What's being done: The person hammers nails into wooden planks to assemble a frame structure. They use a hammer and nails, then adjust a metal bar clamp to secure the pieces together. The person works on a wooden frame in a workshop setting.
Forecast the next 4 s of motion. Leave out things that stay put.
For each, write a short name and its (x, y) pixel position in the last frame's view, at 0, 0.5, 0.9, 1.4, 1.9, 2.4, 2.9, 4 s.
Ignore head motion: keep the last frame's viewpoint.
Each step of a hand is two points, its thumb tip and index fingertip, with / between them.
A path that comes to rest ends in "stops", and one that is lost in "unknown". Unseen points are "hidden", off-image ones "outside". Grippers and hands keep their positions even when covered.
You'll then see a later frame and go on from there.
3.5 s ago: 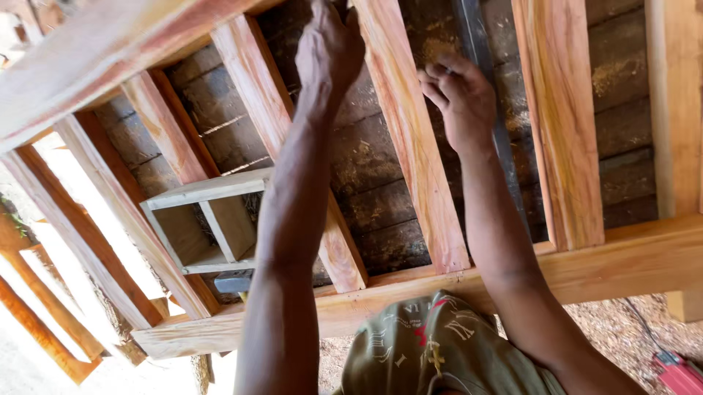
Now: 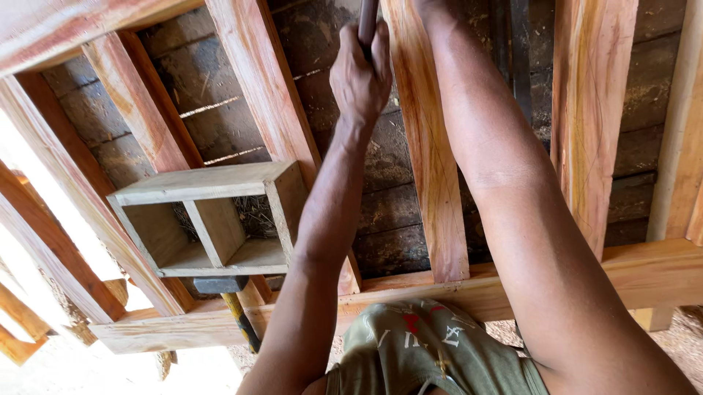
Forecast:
claw hammer with dark handle: (368, 18) (371, 58) (378, 59) (368, 43) (357, 26) (345, 9) hidden (383, 258)
left hand: (379, 36)/(370, 39) (372, 46)/(363, 45) (372, 33)/(357, 27) (367, 7)/(357, 10) outside outside unknown

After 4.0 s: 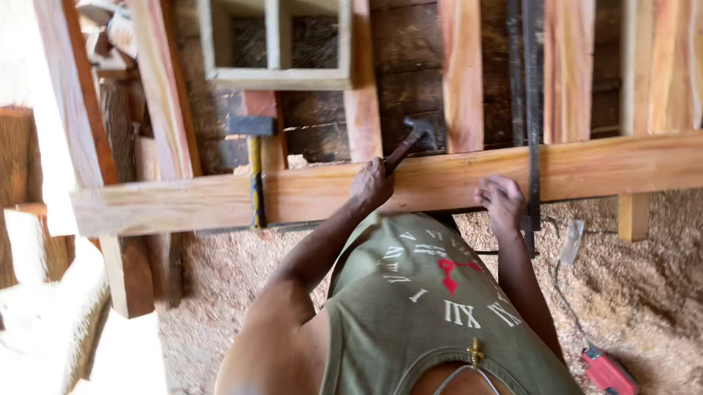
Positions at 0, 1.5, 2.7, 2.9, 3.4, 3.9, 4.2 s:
claw hammer with dark handle: (403, 147) (382, 165) (382, 165) (382, 165) (382, 165) (382, 165) (382, 154)
handful of nails: hidden hidden hidden (432, 219) (477, 259) (502, 263) hidden
left hand: (392, 174)/(381, 167) (261, 4)/(265, 7) (414, 200)/(418, 188) (440, 211)/(440, 207) (476, 264)/(486, 249) (457, 217)/(458, 202) (369, 167)/(357, 150)
right hand: (488, 184)/(488, 178) (484, 221)/(481, 217) (417, 182)/(408, 179) (429, 208)/(423, 202) (481, 255)/(477, 251) (513, 258)/(508, 259) (530, 237)/(528, 238)

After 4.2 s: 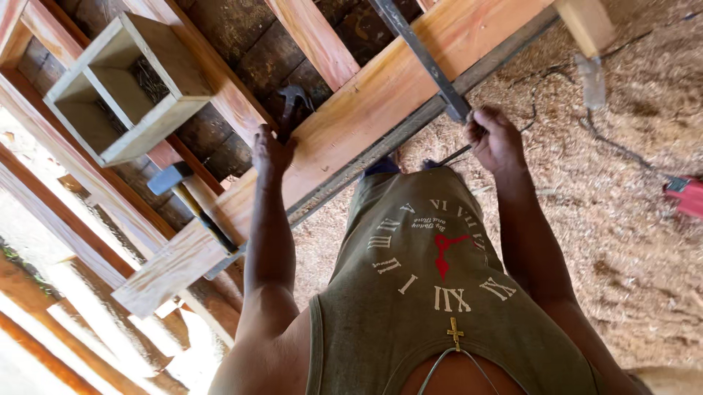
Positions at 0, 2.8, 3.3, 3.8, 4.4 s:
claw hammer with dark handle: (287, 121) (447, 5) (446, 2) (439, 9) (425, 8)
left hand: (291, 138)/(272, 130) (425, 37)/(414, 24) (426, 41)/(416, 9) (424, 32)/(412, 11) (404, 42)/(392, 24)

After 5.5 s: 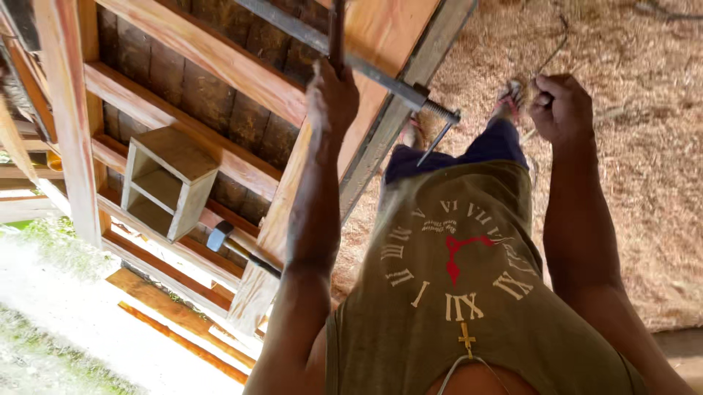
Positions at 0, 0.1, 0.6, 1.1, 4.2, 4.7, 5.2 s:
claw hammer with dark handle: (337, 29) (323, 25) (333, 55) (341, 78) (336, 183) (342, 192) (319, 115)
left hand: (344, 57)/(329, 60) (336, 47)/(320, 49) (415, 76)/(400, 78) (372, 90)/(361, 93) (371, 42)/(379, 33) (356, 65)/(361, 51) (356, 45)/(357, 48)
right hand: (541, 81)/(548, 82) (548, 77)/(550, 78) (621, 48)/(591, 62) outside/(570, 17) unknown

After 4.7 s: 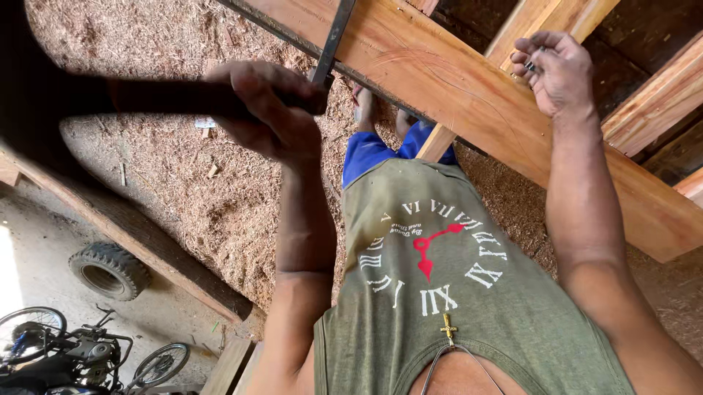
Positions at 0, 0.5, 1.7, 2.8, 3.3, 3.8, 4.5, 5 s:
claw hammer with dark handle: (143, 97) (232, 24) (339, 69) (339, 94) (359, 54) (372, 47) (340, 17) (336, 21)
handful of nails: (529, 68) (507, 81) (465, 108) hidden hidden hidden (446, 94) (441, 111)
left hand: (285, 88)/(299, 86) (310, 68)/(310, 64) (388, 83)/(372, 78) (333, 132)/(326, 133) (351, 95)/(333, 93) (367, 69)/(349, 69) (347, 43)/(334, 32) (343, 43)/(334, 35)
right hand: (525, 41)/(521, 25) (507, 71)/(506, 59) (467, 108)/(464, 104) (422, 15)/(423, 27) unknown

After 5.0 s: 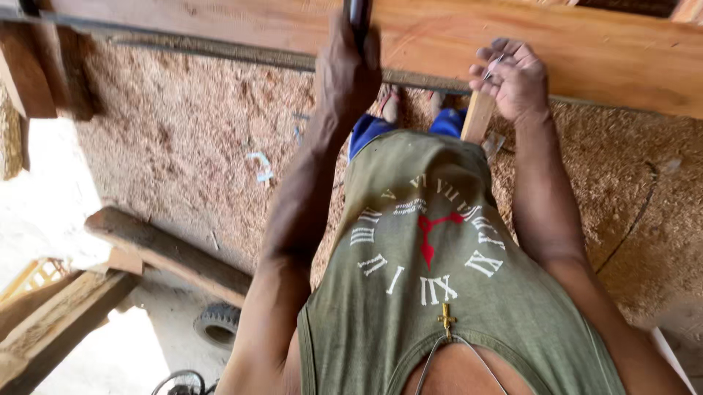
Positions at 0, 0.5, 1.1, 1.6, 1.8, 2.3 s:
claw hammer with dark handle: (358, 18) (376, 24) (370, 15) (356, 36) outside (370, 42)
handful of nails: (493, 67) (496, 71) (504, 63) (484, 47) (484, 49) (479, 40)
left hand: (371, 35)/(360, 32) (378, 51)/(362, 51) (373, 51)/(354, 45) (363, 70)/(348, 71) (354, 45)/(341, 47) (367, 75)/(352, 73)
right hand: (493, 67)/(492, 49) (497, 69)/(498, 51) (499, 67)/(499, 55) (493, 44)/(495, 40) (492, 44)/(494, 40) (497, 20)/(492, 25)

